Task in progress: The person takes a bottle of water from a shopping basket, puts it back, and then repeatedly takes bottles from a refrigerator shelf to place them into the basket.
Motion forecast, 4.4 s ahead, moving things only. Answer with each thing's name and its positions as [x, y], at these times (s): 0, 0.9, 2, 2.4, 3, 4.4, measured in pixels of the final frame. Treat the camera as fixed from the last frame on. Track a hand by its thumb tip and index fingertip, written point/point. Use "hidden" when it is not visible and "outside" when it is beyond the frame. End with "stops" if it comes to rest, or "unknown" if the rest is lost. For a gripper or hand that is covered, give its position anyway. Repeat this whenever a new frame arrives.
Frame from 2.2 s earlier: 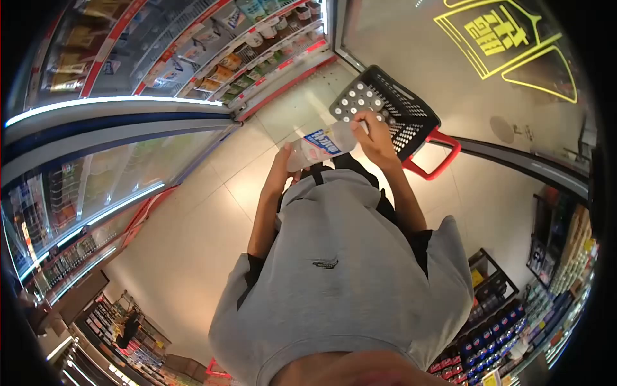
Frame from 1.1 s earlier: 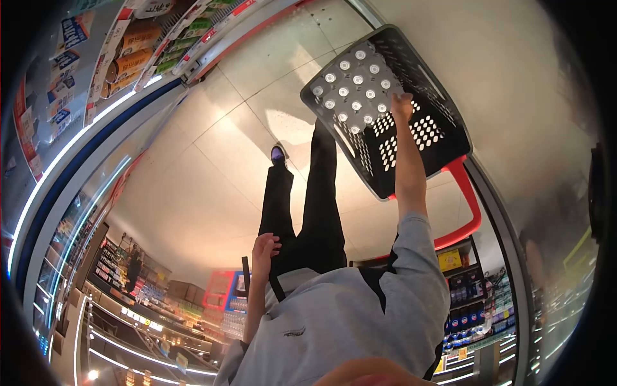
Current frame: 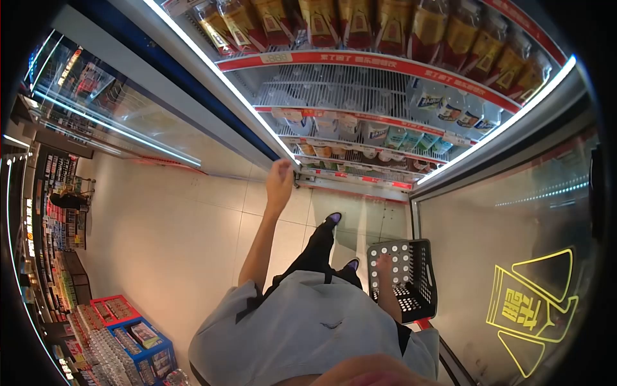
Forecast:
clear drink bottle with blue and orange label: hidden hidden hidden hidden [356, 186] [377, 186]
left hand: [290, 169]/[288, 162] [288, 67]/[275, 63] [376, 67]/[373, 53] [374, 63]/[370, 54] [373, 168]/[374, 160] [348, 189]/[354, 176]
right hand: [383, 256]/[385, 257] [372, 238]/[374, 239] [378, 249]/[376, 250] [374, 261]/[372, 262] [392, 157]/[386, 156] [427, 176]/[418, 174]

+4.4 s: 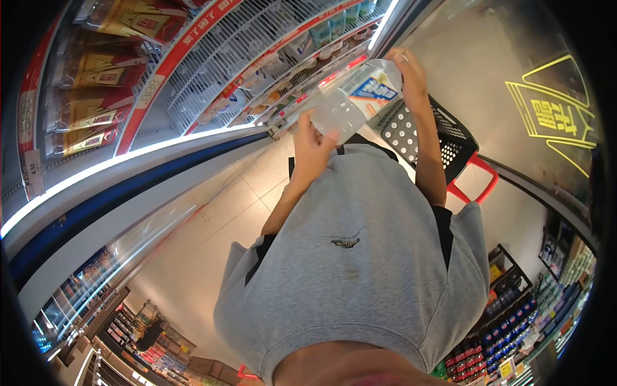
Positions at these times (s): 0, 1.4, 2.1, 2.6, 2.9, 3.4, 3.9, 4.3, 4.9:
clear drink bottle with blue and orange label: [357, 98] [399, 147] [432, 164] [416, 164] [410, 163] [410, 163] hidden hidden hidden
left hand: [338, 132]/[328, 110] [405, 142]/[387, 121] [401, 193]/[394, 187] [389, 219]/[381, 218] [389, 212]/[381, 211] [382, 194]/[370, 187] [290, 53]/[280, 45] [239, 2]/outside outside
right hand: [398, 54]/[386, 57] [428, 149]/[420, 146] [433, 162]/[439, 163] [418, 164]/[421, 167] [411, 163]/[417, 164] [421, 168]/[426, 167] [429, 150]/[430, 152] [409, 152]/[410, 152] [409, 146]/[409, 146]

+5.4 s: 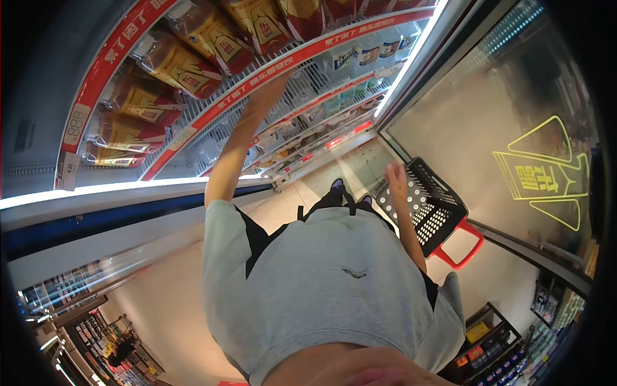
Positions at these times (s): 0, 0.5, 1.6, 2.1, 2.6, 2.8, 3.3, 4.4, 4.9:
clear drink bottle with blue and green label: [299, 85] [351, 156] [427, 252] [413, 268] [413, 271] [407, 277] [406, 271] [421, 265] [419, 285]
left hand: [289, 75]/[286, 62] [358, 171]/[349, 147] [420, 276]/[435, 278] [386, 283]/[400, 275] [394, 289]/[396, 287] [389, 293]/[398, 301] [405, 299]/[382, 281] [400, 273]/[387, 254] [398, 296]/[391, 284]
right hand: [390, 168]/[391, 162] [342, 163]/[349, 143] [448, 219]/[440, 224] [449, 244]/[438, 244] [446, 250]/[439, 247] [443, 253]/[437, 250] [438, 241]/[432, 243] [431, 266]/[437, 257] [447, 300]/[449, 283]

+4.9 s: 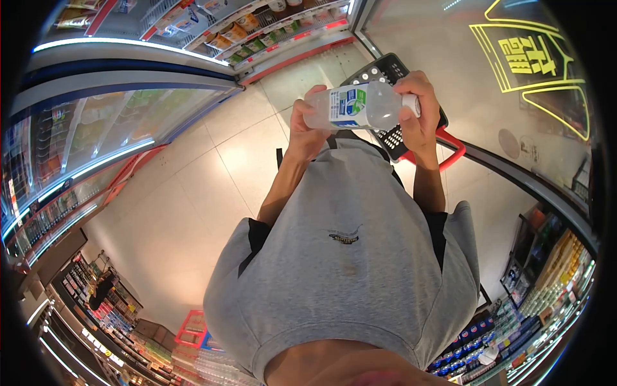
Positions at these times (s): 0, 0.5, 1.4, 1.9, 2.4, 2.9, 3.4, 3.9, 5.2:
clear drink bottle with blue and green label: [355, 106] [358, 105] [389, 127] [383, 129] [383, 129] [383, 129] hidden hidden hidden
left hand: [328, 134]/[314, 104] [308, 88]/[348, 101] [323, 143]/[324, 143] [326, 146]/[326, 147] [316, 115]/[317, 114] [321, 117]/[323, 118] [320, 95]/[321, 96] outside outside
right hand: [399, 110]/[399, 86] [399, 88]/[405, 88] [391, 125]/[393, 131] [384, 120]/[381, 124] [389, 127]/[387, 134] [389, 127]/[395, 130] [379, 122]/[380, 125] [379, 85]/[379, 85] [345, 72]/[347, 72]

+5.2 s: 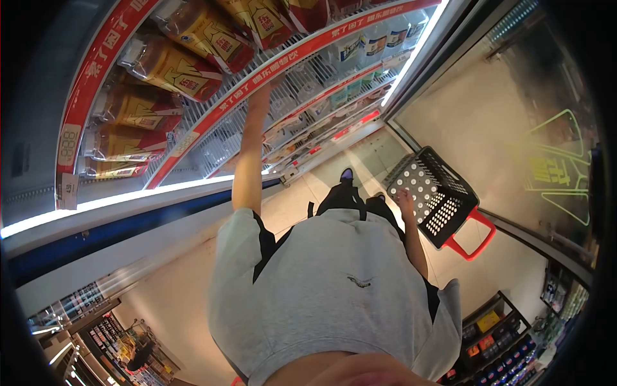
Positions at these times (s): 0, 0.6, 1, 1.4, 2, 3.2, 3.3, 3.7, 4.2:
clear drink bottle with blue and green portrait label: hidden [420, 216] [446, 257] [428, 265] [428, 266] [417, 272] [426, 263] [428, 271] [428, 275]
left hand: [270, 70]/[267, 68] [412, 239]/[394, 222] [438, 279]/[450, 286] [423, 283]/[405, 277] [397, 268]/[423, 275] [428, 291]/[417, 293] [420, 286]/[399, 281] [415, 273]/[397, 265] [410, 279]/[398, 282]
right hand: [399, 192]/[399, 188] [455, 187]/[441, 177] [460, 220]/[453, 225] [456, 230]/[449, 229] [453, 243]/[450, 236] [425, 247]/[415, 243] [456, 228]/[448, 224] [455, 269]/[456, 261] [463, 258]/[459, 249]

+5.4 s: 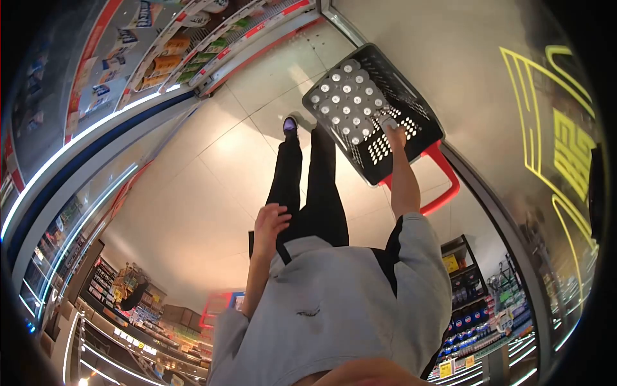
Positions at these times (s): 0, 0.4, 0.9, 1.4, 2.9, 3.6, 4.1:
clear drink bottle with blue and green portrait label: [388, 124] [376, 117] hidden hidden hidden hidden hidden
clear drink bottle with blue and green portrait label: hidden hidden hidden hidden [125, 190] [207, 289] [226, 300]
left hand: [274, 211]/[277, 205] [288, 205]/[289, 202] [278, 198]/[279, 190] [85, 87]/[83, 80] [136, 231]/[149, 179] [202, 306]/[204, 260] [207, 297]/[205, 329]
right hand: [387, 125]/[398, 129] [371, 120]/[382, 120] [361, 145]/[373, 142] [339, 111]/[341, 104] [264, 131]/[258, 114] [205, 301]/[201, 277] [249, 277]/[252, 251]

